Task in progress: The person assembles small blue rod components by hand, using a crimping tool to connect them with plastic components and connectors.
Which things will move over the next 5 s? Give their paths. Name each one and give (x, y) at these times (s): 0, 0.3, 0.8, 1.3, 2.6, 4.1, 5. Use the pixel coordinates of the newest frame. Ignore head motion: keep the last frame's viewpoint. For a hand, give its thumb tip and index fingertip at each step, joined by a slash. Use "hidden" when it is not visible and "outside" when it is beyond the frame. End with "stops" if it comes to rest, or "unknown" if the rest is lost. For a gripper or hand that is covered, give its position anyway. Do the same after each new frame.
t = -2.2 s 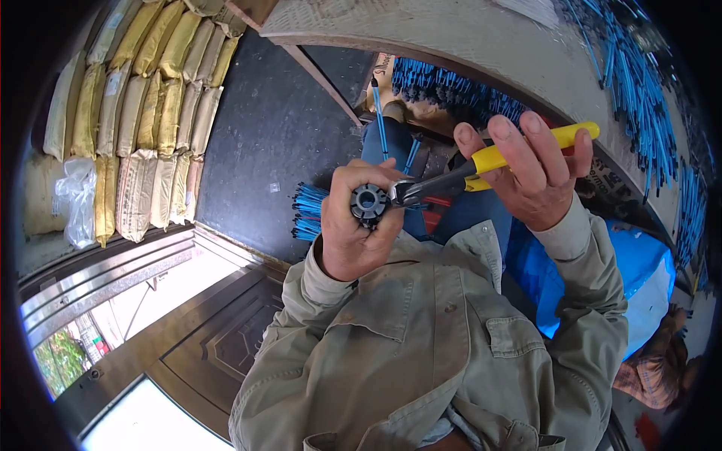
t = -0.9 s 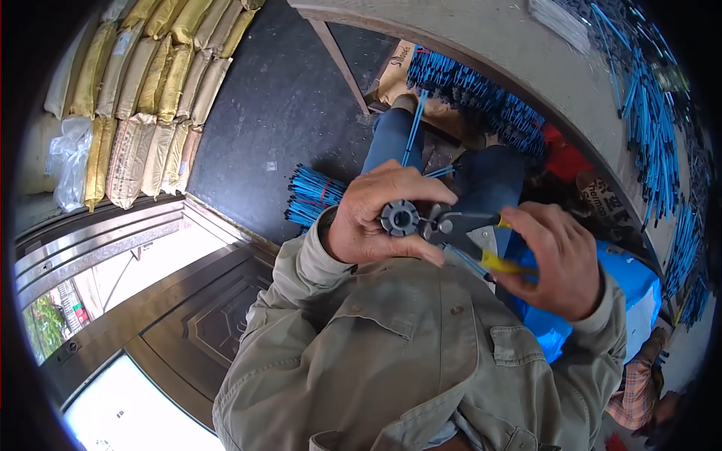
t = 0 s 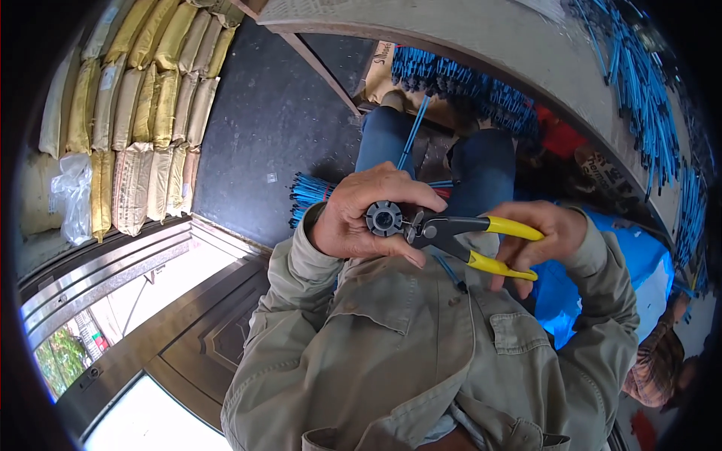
yellow-handled pliers: (460, 237) (463, 214) (466, 230) (478, 149) (455, 191) (462, 236) (447, 213)
blue rod assembly: (390, 218) (387, 214) (397, 196) (385, 205) (363, 211) (375, 223) (372, 214)
left hand: (413, 283)/(432, 206) (426, 271)/(423, 193) (404, 265)/(429, 184) (367, 260)/(413, 158) (404, 219)/(388, 200) (407, 280)/(415, 201) (424, 254)/(409, 195)
right hand: (519, 286)/(481, 243) (510, 220)/(495, 192) (512, 275)/(500, 290) (453, 200)/(448, 212) (463, 144)/(470, 145) (502, 252)/(490, 210) (487, 243)/(494, 206)

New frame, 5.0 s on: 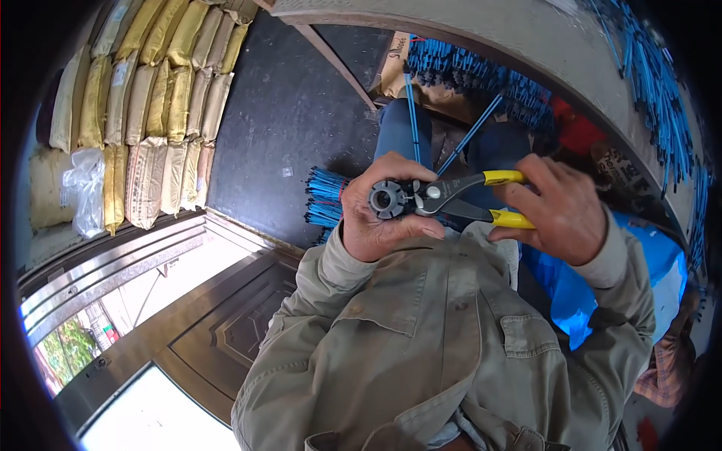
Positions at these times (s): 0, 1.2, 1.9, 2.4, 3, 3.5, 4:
yellow-handled pliers: (469, 197) (459, 202) (498, 192) (510, 91) (543, 19) (559, 47) (559, 47)
blue rod assembly: (393, 198) (382, 189) (402, 194) (412, 161) (337, 138) (420, 183) (426, 163)
left hand: (445, 241)/(430, 179) (421, 242)/(409, 172) (410, 244)/(426, 168) (360, 151)/(372, 116) (215, 158)/(236, 127) (327, 127)/(363, 119) (396, 139)/(399, 125)
right hand: (507, 233)/(515, 195) (498, 222)/(493, 197) (552, 203)/(546, 174) (540, 120)/(536, 100) (524, 69)/(535, 25) (437, 189)/(411, 153) (417, 212)/(404, 163)

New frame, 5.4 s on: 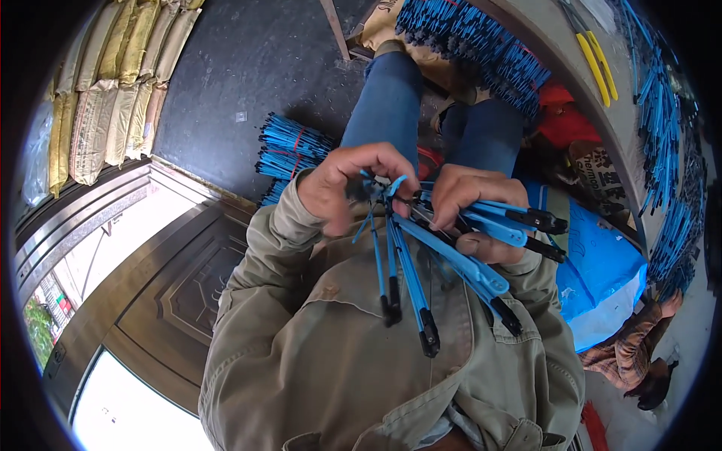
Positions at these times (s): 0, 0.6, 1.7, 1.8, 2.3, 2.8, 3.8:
blue rod assembly: (434, 237) (425, 223) (417, 223) (416, 224) (425, 216) (410, 188) (395, 159)
left hand: (364, 217)/(408, 179) (373, 190)/(380, 185) (404, 181)/(410, 160) (403, 180)/(408, 160) (421, 187)/(426, 172) (416, 172)/(409, 170) (365, 176)/(388, 150)
right hand: (456, 255)/(449, 229) (451, 256)/(460, 246) (431, 211)/(447, 210) (431, 208)/(447, 210) (436, 182)/(450, 183) (429, 180)/(443, 170) (466, 168)/(460, 103)

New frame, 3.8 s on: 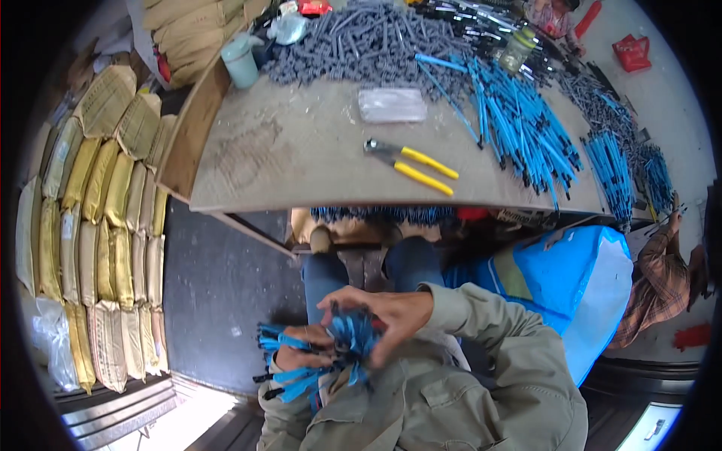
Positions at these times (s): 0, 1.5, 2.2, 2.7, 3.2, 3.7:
blue rod assembly: (327, 347) (371, 364) (370, 367) (368, 359) (364, 365) (362, 366)
gray slotted plastic hub: hidden (360, 341) (378, 357) (369, 343) (368, 352) (363, 352)
left hand: (325, 360)/(328, 339) (366, 369)/(362, 348) (373, 375)/(370, 348) (368, 365)/(357, 350) (367, 368)/(352, 357) (361, 369)/(355, 347)
right hand: (358, 337)/(334, 304) (369, 341)/(352, 332) (386, 362)/(364, 337) (376, 340)/(364, 331) (372, 348)/(360, 342) (371, 368)/(356, 330)

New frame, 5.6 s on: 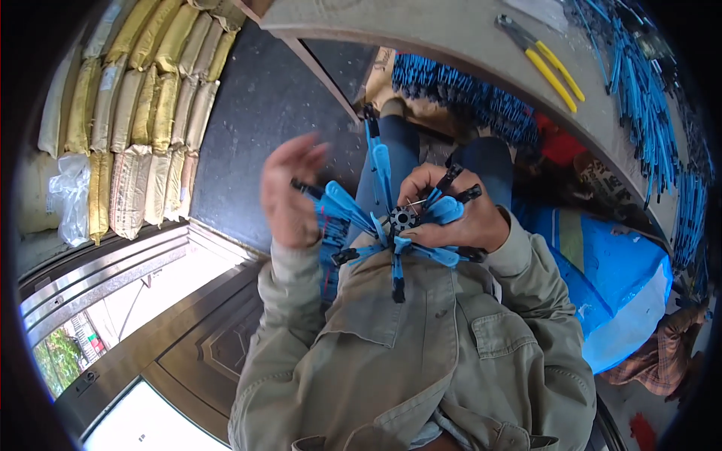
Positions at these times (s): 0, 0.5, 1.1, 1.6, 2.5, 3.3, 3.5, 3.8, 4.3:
blue rod assembly: (393, 223) (403, 182) (428, 179) (430, 188) (389, 264) (411, 270) (417, 260) (399, 248) (407, 247)
gray slotted plastic hub: (403, 219) hidden hidden hidden (388, 261) (407, 266) (414, 259) (398, 247) (403, 245)
left hand: (293, 169)/(300, 142) (401, 219)/(391, 182) (426, 206)/(426, 198) (432, 216)/(430, 199) (400, 293)/(400, 249) (426, 279)/(419, 249) (433, 271)/(426, 245) (418, 248)/(413, 232) (430, 250)/(423, 230)
right hand: (410, 242)/(404, 207) (406, 201)/(413, 180) (432, 202)/(440, 184) (432, 212)/(444, 189) (411, 271)/(408, 268) (416, 266)/(427, 262) (419, 257)/(428, 253) (447, 231)/(446, 229) (551, 77)/(554, 71)

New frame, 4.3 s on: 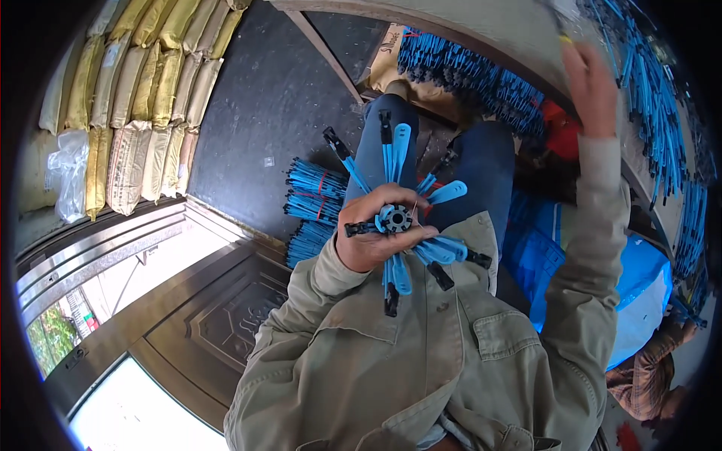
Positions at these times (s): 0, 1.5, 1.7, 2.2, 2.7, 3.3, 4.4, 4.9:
yellow-handled pliers: (565, 34) (460, 238) (466, 268) (470, 275) (468, 256) (455, 223) (448, 252) (437, 244)
blue rod assembly: (400, 221) (397, 247) (403, 258) (405, 251) (404, 237) (402, 228) (404, 219) (386, 216)
gray slotted plastic hub: (396, 219) (400, 245) (405, 257) (408, 251) (405, 236) (398, 226) (400, 216) (381, 215)
left hand: (427, 225)/(419, 203) (418, 256)/(428, 207) (421, 285)/(444, 230) (416, 290)/(445, 242) (418, 274)/(443, 222) (430, 258)/(426, 203) (403, 269)/(419, 218) (392, 269)/(404, 217)
right hand: (564, 54)/(568, 49) (492, 233)/(497, 215) (496, 302)/(488, 273) (508, 310)/(482, 282) (505, 282)/(492, 241) (480, 231)/(479, 210) (477, 278)/(477, 303) (459, 275)/(461, 287)

